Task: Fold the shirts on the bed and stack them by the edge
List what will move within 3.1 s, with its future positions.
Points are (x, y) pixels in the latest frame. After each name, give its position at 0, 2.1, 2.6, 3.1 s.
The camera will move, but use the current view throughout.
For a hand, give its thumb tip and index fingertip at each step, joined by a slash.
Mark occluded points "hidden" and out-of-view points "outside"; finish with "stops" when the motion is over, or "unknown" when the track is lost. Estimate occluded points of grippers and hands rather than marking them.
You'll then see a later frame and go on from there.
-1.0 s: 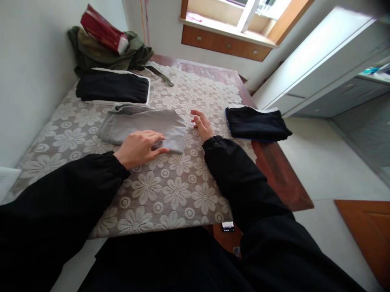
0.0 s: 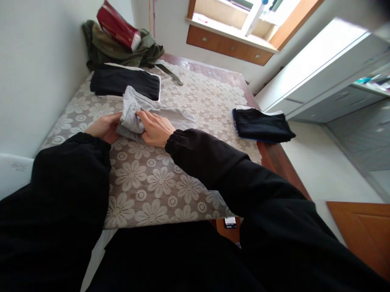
light gray shirt: (149, 118) (179, 89) (173, 102) (163, 105)
left hand: (132, 113)/(134, 115) (94, 69)/(87, 64) (115, 90)/(106, 85) unknown
right hand: (139, 134)/(134, 120) (239, 100)/(245, 90) (221, 114)/(225, 102) (217, 106)/(214, 103)

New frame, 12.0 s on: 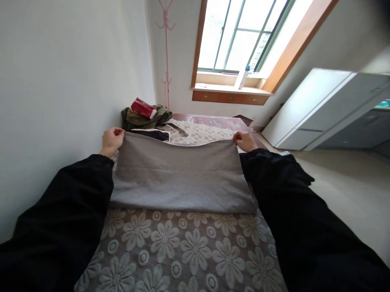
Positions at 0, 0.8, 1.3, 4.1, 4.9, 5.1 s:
light gray shirt: (180, 174) (182, 176) (177, 172) hidden (184, 196) (183, 195)
left hand: (123, 133)/(124, 133) (138, 148)/(132, 138) unknown
right hand: (235, 141)/(233, 141) (225, 153)/(220, 151) (247, 210)/(244, 202) unknown

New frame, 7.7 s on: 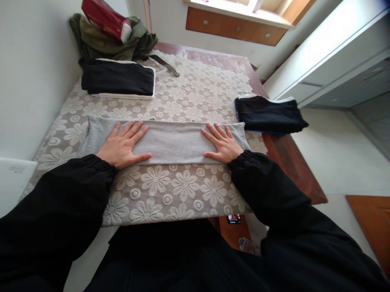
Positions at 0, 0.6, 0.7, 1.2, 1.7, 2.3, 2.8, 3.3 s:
left hand: (149, 152)/(146, 128) (132, 145)/(117, 125) (141, 145)/(129, 126) (169, 138)/(169, 122) (170, 138)/(169, 122) (157, 134)/(155, 118) (139, 128)/(136, 115) (138, 128)/(134, 114)
right hand: (202, 155)/(201, 131) (216, 148)/(222, 127) (208, 148)/(212, 127) (171, 148)/(170, 126) (171, 147)/(170, 125) (187, 142)/(186, 123) (208, 137)/(209, 122) (207, 138)/(209, 122)

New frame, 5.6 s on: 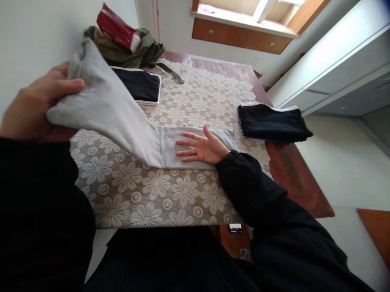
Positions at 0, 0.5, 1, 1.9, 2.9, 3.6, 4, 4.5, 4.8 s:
light gray shirt: (146, 138) (187, 146) (201, 147) (202, 148) (201, 149) (204, 147) (202, 148) (219, 144) hidden
left hand: (86, 91)/(86, 75) (162, 115)/(162, 109) (176, 155)/(182, 138) (174, 146)/(172, 127) (174, 148)/(173, 131) (177, 159)/(174, 131) (177, 160)/(182, 141) (179, 162)/(179, 135) (177, 158)/(178, 140)
right hand: (200, 125)/(178, 135) (202, 139)/(200, 130) (225, 139)/(225, 132) (224, 147)/(234, 149) (232, 150)/(237, 141) (237, 146)/(234, 134) (234, 151)/(239, 127) (247, 135)/(243, 124) unknown

